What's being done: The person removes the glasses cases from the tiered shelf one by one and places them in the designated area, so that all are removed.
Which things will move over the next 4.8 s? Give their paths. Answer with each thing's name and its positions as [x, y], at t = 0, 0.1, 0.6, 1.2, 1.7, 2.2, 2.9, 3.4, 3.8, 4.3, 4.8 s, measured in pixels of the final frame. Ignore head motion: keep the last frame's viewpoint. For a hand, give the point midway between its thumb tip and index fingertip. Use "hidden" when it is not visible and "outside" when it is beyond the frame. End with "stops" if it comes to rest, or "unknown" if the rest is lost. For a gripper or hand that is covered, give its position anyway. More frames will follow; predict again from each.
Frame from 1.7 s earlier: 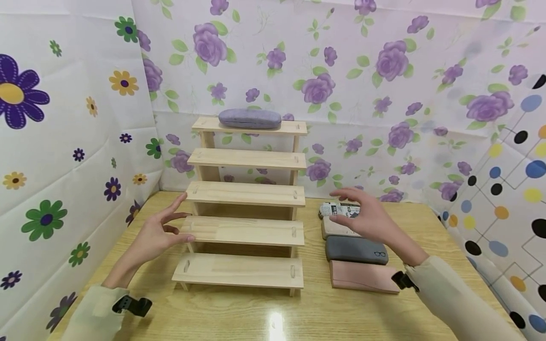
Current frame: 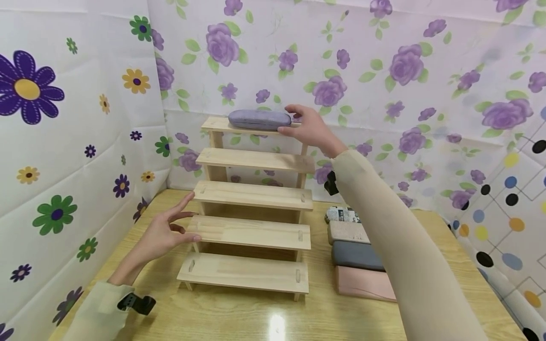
purple glasses case: [260, 119] [260, 119] [263, 120] [265, 121] [267, 121] [271, 123] [280, 121] [292, 136] [302, 150] [317, 167] [333, 183]
right hand: [279, 121] [277, 121] [280, 122] [277, 122] [278, 123] [282, 123] [292, 123] [304, 138] [314, 152] [329, 169] [343, 183]

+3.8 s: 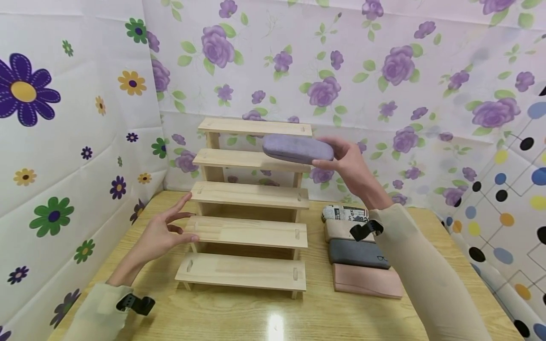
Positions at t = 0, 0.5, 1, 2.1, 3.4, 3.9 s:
purple glasses case: [298, 150] [312, 166] [327, 181] [372, 211] [420, 249] [426, 259]
right hand: [310, 152] [324, 168] [338, 182] [383, 213] [426, 250] [432, 258]

